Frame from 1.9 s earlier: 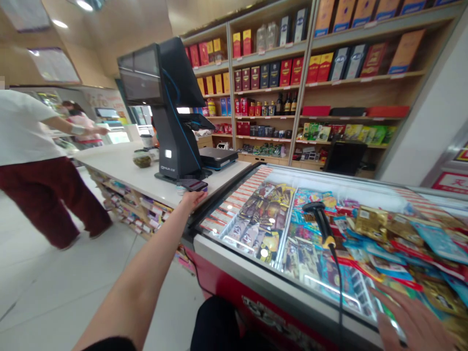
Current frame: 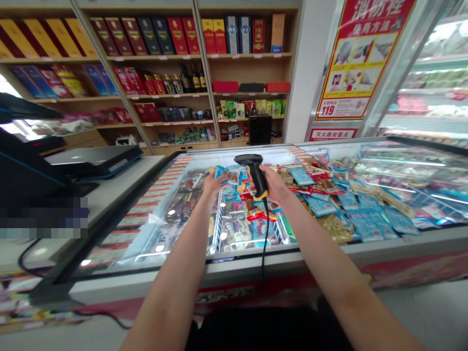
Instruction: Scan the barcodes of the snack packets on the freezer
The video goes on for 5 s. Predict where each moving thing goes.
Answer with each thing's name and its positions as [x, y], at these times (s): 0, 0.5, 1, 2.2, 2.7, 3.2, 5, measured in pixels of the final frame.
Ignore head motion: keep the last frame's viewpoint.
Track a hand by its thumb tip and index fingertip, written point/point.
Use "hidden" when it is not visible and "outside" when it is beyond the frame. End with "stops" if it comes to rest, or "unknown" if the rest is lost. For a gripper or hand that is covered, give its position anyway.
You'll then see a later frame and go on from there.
blue snack packet: [222, 174] [224, 176] [224, 177] [224, 178] [220, 176] [197, 187] [196, 191]
red snack packet: [248, 196] [248, 196] [248, 196] [248, 196] [248, 196] [248, 196] [229, 179]
left hand: [232, 175]/[225, 173] [230, 178]/[225, 174] [230, 178]/[226, 176] [232, 178]/[227, 177] [227, 175]/[222, 176] [208, 185]/[199, 184] [228, 179]/[224, 176]
right hand: [258, 166]/[255, 172] [255, 168]/[252, 175] [252, 168]/[251, 179] [251, 170]/[248, 180] [252, 168]/[249, 179] [260, 159]/[255, 173] [249, 169]/[246, 180]

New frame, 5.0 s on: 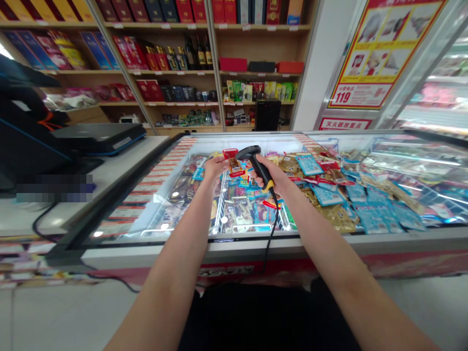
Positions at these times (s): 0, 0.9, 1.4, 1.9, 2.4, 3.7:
black and yellow barcode scanner: [256, 164] [253, 167] [253, 165] [262, 158] [270, 154] [275, 153]
red snack packet: [233, 163] [229, 160] [229, 160] [216, 166] [215, 170] [211, 169]
left hand: [232, 163]/[228, 160] [227, 161]/[224, 157] [226, 160]/[224, 157] [211, 164]/[208, 156] [215, 166]/[209, 163] [241, 172]/[236, 169]
right hand: [256, 153]/[252, 165] [252, 159]/[250, 172] [254, 158]/[251, 169] [263, 147]/[258, 160] [272, 142]/[264, 154] [276, 143]/[269, 152]

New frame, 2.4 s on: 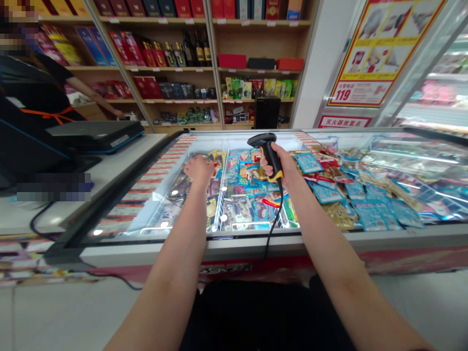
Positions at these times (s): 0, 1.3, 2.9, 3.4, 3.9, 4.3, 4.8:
black and yellow barcode scanner: [269, 152] [274, 151] [260, 159] [262, 158] [267, 155] [270, 153] [272, 152]
blue snack packet: [235, 168] [238, 165] [227, 159] [197, 159] [188, 175] [191, 183] [191, 183]
left hand: [214, 164]/[208, 161] [240, 170]/[235, 167] [230, 159]/[227, 156] [202, 156]/[199, 159] [215, 174]/[206, 165] [237, 164]/[230, 162] [259, 184]/[252, 174]
right hand: [271, 140]/[263, 152] [275, 141]/[268, 150] [260, 150]/[255, 162] [263, 148]/[256, 159] [268, 144]/[262, 156] [271, 143]/[263, 153] [272, 141]/[264, 152]

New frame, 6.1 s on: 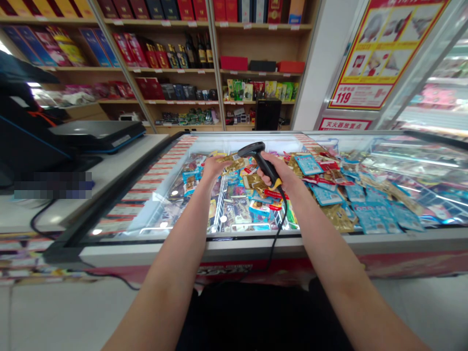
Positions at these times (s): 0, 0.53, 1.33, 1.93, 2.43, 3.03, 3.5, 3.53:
black and yellow barcode scanner: [261, 160] [260, 160] [264, 158] [274, 151] [274, 152] [262, 159] [254, 166] [254, 166]
gold snack packet: [231, 162] [230, 162] [214, 169] [194, 177] stops
gold snack packet: [252, 180] [252, 180] [252, 180] [259, 176] [251, 177] [230, 164] [225, 161] [225, 161]
right hand: [260, 150]/[258, 163] [260, 151]/[258, 164] [264, 147]/[258, 160] [276, 142]/[268, 153] [275, 142]/[268, 153] [261, 149]/[258, 162] [253, 158]/[253, 172] [253, 158]/[253, 172]

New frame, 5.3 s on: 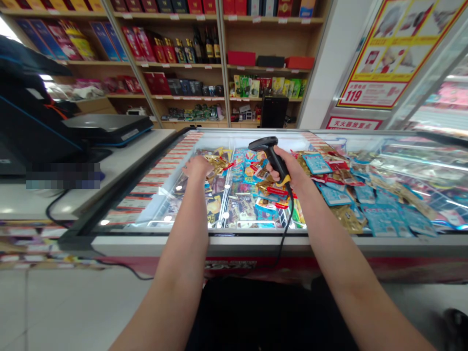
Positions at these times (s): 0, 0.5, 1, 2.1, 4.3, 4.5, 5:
black and yellow barcode scanner: [271, 156] [275, 153] [274, 154] [263, 162] [272, 154] stops
blue and gold snack packet: hidden [258, 171] [259, 171] [230, 158] [209, 159] [209, 160] [205, 162]
right hand: [273, 145]/[267, 158] [278, 142]/[269, 154] [275, 141]/[267, 154] [261, 152]/[261, 168] [273, 142]/[265, 156] stops

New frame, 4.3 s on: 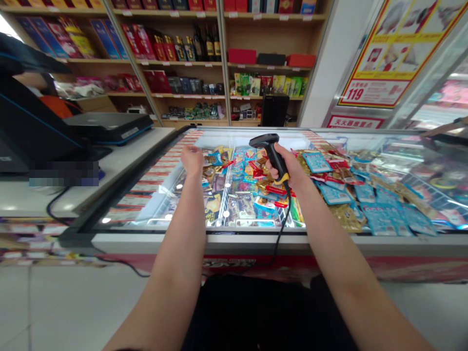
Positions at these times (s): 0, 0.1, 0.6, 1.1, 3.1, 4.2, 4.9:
black and yellow barcode scanner: [271, 153] [272, 153] [274, 152] [273, 152] [259, 162] [261, 161] [267, 156]
blue and gold snack packet: [208, 157] [209, 158] [205, 160] [199, 164] stops
red snack packet: [257, 169] [257, 169] [257, 169] [261, 165] [235, 151] [226, 154] [214, 160]
left hand: [199, 154]/[197, 149] [202, 158]/[196, 152] [214, 158]/[209, 152] [258, 163]/[261, 158] [235, 157]/[230, 155] [220, 160]/[217, 158] [238, 160]/[235, 157]
right hand: [273, 141]/[265, 154] [273, 141]/[265, 154] [275, 141]/[267, 154] [275, 139]/[266, 153] [259, 151]/[255, 165] [260, 148]/[256, 164] [268, 144]/[260, 158]

